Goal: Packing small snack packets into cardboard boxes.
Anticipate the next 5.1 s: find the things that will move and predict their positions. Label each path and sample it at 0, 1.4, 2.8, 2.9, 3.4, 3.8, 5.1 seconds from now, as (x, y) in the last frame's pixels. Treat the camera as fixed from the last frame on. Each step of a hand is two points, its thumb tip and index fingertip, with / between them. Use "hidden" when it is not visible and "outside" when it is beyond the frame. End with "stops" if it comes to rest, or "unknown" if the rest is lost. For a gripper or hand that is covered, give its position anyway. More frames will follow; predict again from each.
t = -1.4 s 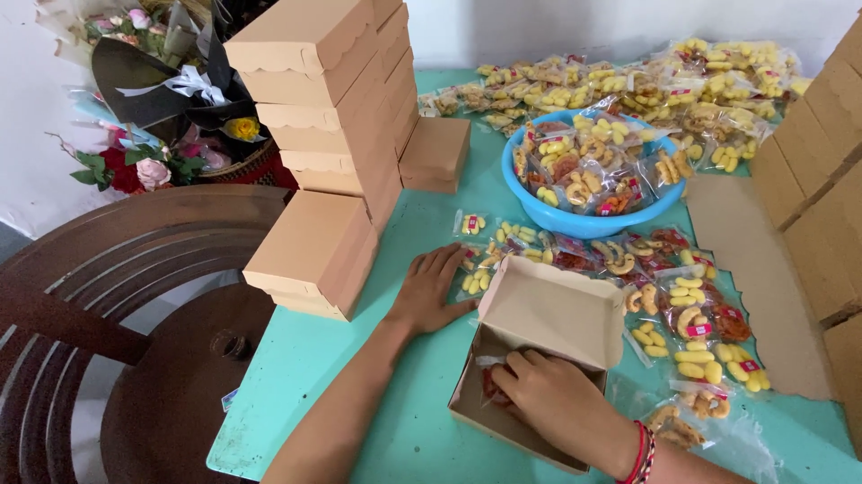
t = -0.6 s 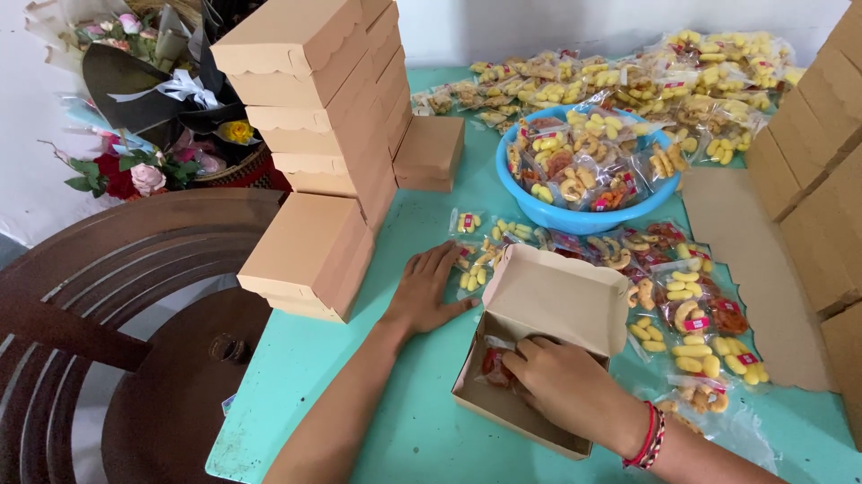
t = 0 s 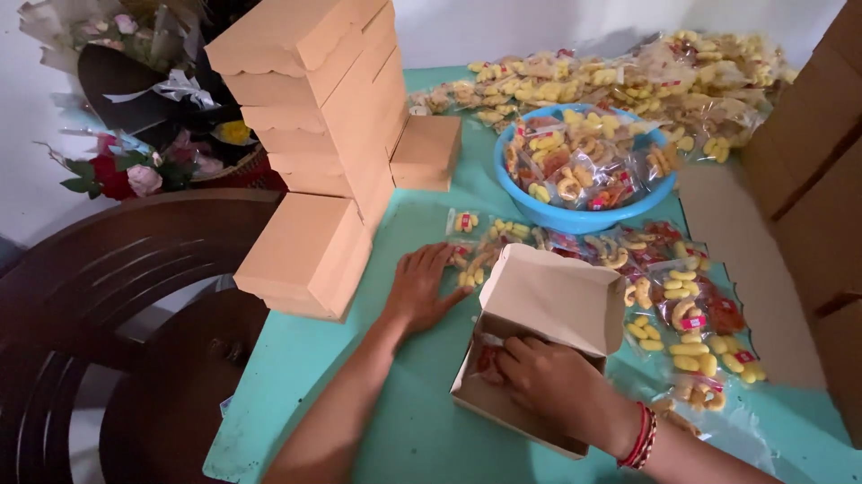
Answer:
clear packet of orange curled snacks: (461, 257) (452, 274) (451, 255) (449, 255) (468, 267) (473, 272) (522, 346)
left hand: (469, 286)/(455, 248) (472, 290)/(449, 255) (455, 263)/(435, 261) (458, 262)/(437, 263) (472, 274)/(450, 270) (473, 279)/(458, 268) (534, 361)/(521, 334)
right hand: (509, 377)/(498, 365) (514, 379)/(488, 366) (541, 320)/(541, 316) (540, 319)/(539, 314) (542, 313)/(546, 305) (541, 307)/(547, 301) (539, 331)/(528, 324)

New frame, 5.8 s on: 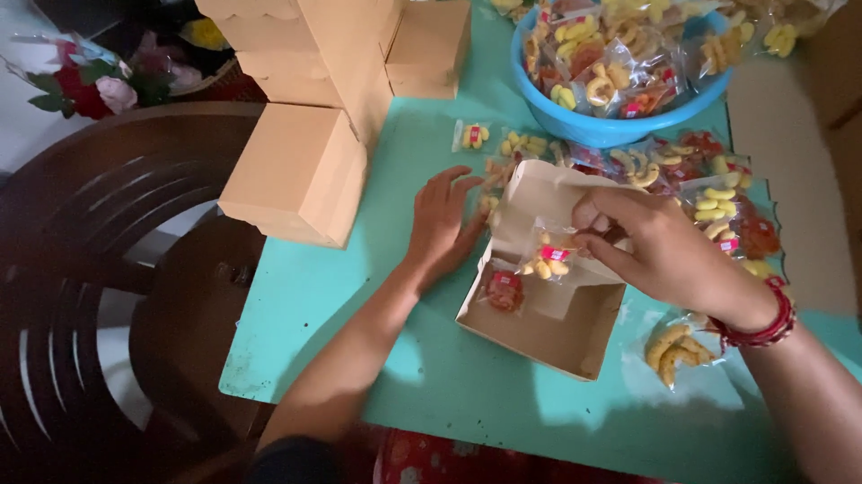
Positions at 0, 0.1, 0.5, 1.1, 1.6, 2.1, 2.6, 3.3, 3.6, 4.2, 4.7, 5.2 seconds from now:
clear packet of orange curled snacks: (550, 258) (552, 264) (549, 280) (547, 291) (529, 296) (524, 302) (523, 295) (522, 297) (522, 297) (524, 297) (533, 299) (533, 299)
left hand: (487, 208)/(481, 180) (487, 219)/(484, 182) (494, 229)/(489, 177) (494, 233)/(489, 186) (486, 241)/(489, 187) (490, 241)/(490, 187) (492, 240)/(490, 188) (490, 237)/(490, 184) (489, 236)/(490, 184) (488, 235)/(490, 184) (491, 224)/(484, 196) (460, 134)/(434, 133)
right hand: (576, 242)/(580, 237) (578, 241)/(578, 259) (579, 265)/(569, 277) (568, 278)/(560, 290) (542, 303)/(542, 293) (530, 309)/(542, 290) (548, 301)/(554, 293) (545, 313)/(544, 293) (543, 312)/(543, 291) (541, 319)/(547, 298) (631, 228)/(642, 187) (667, 234)/(677, 184)

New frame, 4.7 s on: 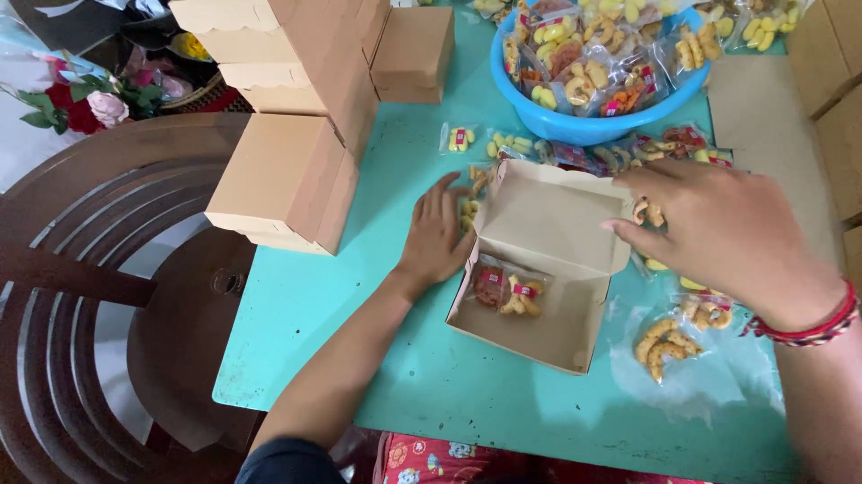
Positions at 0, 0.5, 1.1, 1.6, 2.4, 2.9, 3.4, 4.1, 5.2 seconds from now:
clear packet of yellow snacks: (459, 138) (459, 138) (461, 136) (452, 127) (455, 131) (448, 121) (452, 126) (459, 133) (578, 195)
left hand: (478, 224)/(471, 196) (447, 135)/(422, 135) (467, 150)/(440, 137) (448, 133)/(439, 128) (449, 133)/(445, 128) (443, 128)/(435, 122) (453, 139)/(447, 123) (462, 142)/(457, 135) (568, 216)/(588, 195)
right hand: (614, 223)/(624, 182) (649, 228)/(658, 178) (647, 250)/(642, 189) (636, 265)/(624, 207) (636, 267)/(624, 210) (635, 268)/(616, 211) (633, 268)/(607, 212) (631, 270)/(612, 214) (605, 207)/(603, 162)

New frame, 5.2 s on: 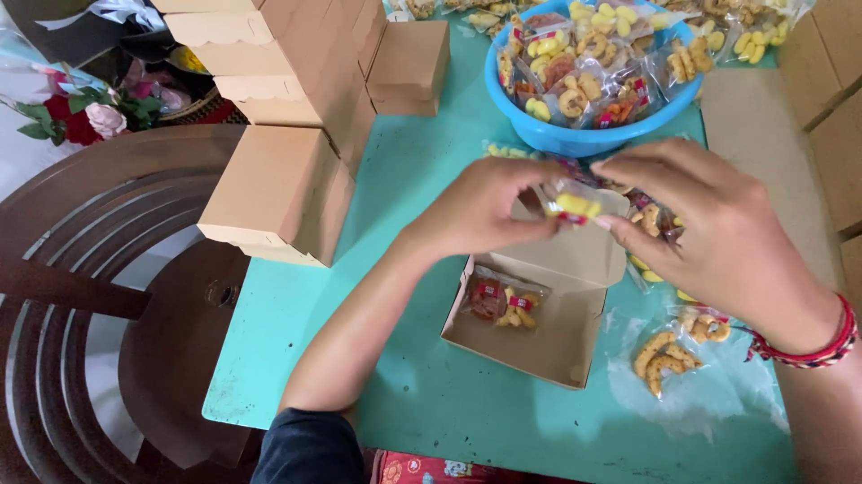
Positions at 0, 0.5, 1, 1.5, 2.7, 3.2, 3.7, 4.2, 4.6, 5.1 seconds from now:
clear packet of yellow snacks: (575, 204) (579, 228) (546, 316) (552, 324) hidden hidden hidden hidden (558, 310) (558, 310)
left hand: (565, 226)/(586, 204) (553, 220)/(576, 176) (521, 216)/(512, 167) (513, 223)/(504, 174) (510, 231)/(494, 181) (515, 229)/(489, 187) (519, 229)/(491, 187) (519, 230)/(491, 183) (513, 238)/(489, 155) (477, 239)/(475, 202)
right hand: (603, 216)/(600, 171) (601, 217)/(600, 202) (561, 300)/(539, 294) (571, 315)/(550, 298) (558, 334)/(564, 315) (563, 323)/(565, 325) (564, 312)/(558, 309) (560, 321)/(544, 307) (522, 355)/(473, 285) (620, 238)/(640, 262)

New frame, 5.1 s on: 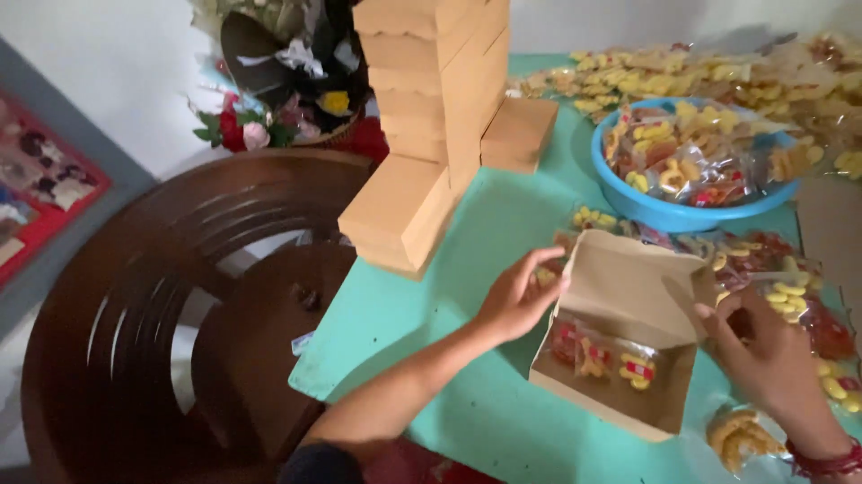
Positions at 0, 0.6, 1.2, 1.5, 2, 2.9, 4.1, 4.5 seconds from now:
brown cardboard box with hinged lid: (621, 333) (610, 338) (610, 329) (614, 325) (613, 322) (610, 324) (607, 350) (608, 350)
left hand: (565, 279)/(562, 251) (539, 290)/(540, 265) (542, 296)/(544, 260) (545, 300)/(545, 269) (542, 289)/(556, 271) (537, 291)/(547, 278) (517, 308)/(539, 293) (529, 289)/(544, 300)
right hand: (698, 309)/(715, 336) (698, 328)/(697, 339) (685, 344)/(699, 314) (688, 340)/(723, 297) (695, 336)/(699, 301) (687, 343)/(691, 321) (694, 365)/(674, 316) (683, 361)/(667, 322)

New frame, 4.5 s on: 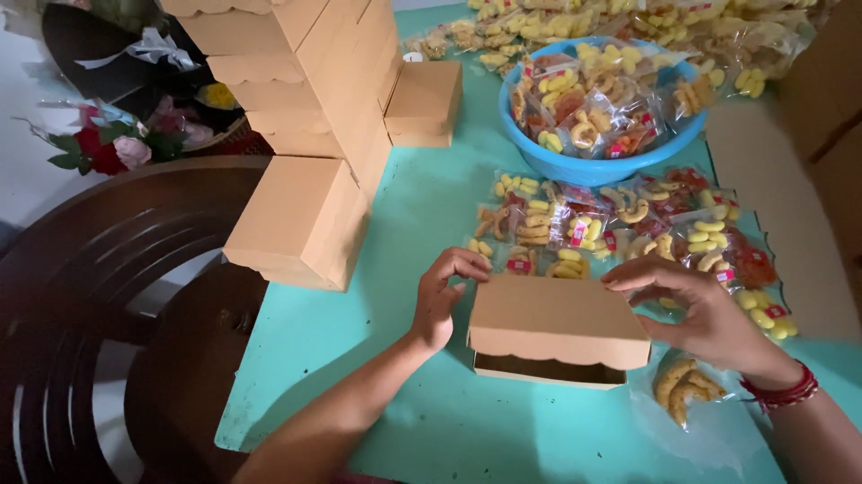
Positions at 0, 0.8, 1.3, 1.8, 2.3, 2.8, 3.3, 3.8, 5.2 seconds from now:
brown cardboard box with hinged lid: (555, 327) (553, 330) (550, 332) (548, 336) (556, 338) (563, 343) stops
left hand: (463, 280)/(483, 285) (481, 283)/(489, 283) (480, 281)/(491, 283) (485, 296)/(495, 285) (495, 304)/(517, 283) (497, 389)/(536, 286) (500, 380)/(535, 287) (505, 381)/(536, 290) (507, 385)/(536, 288)
right hand: (630, 321)/(609, 285) (625, 324)/(606, 293) (624, 330)/(607, 296) (637, 328)/(603, 292) (627, 411)/(583, 277) (621, 401)/(580, 286) (621, 401)/(578, 287) (625, 405)/(580, 287) (619, 399)/(578, 290)

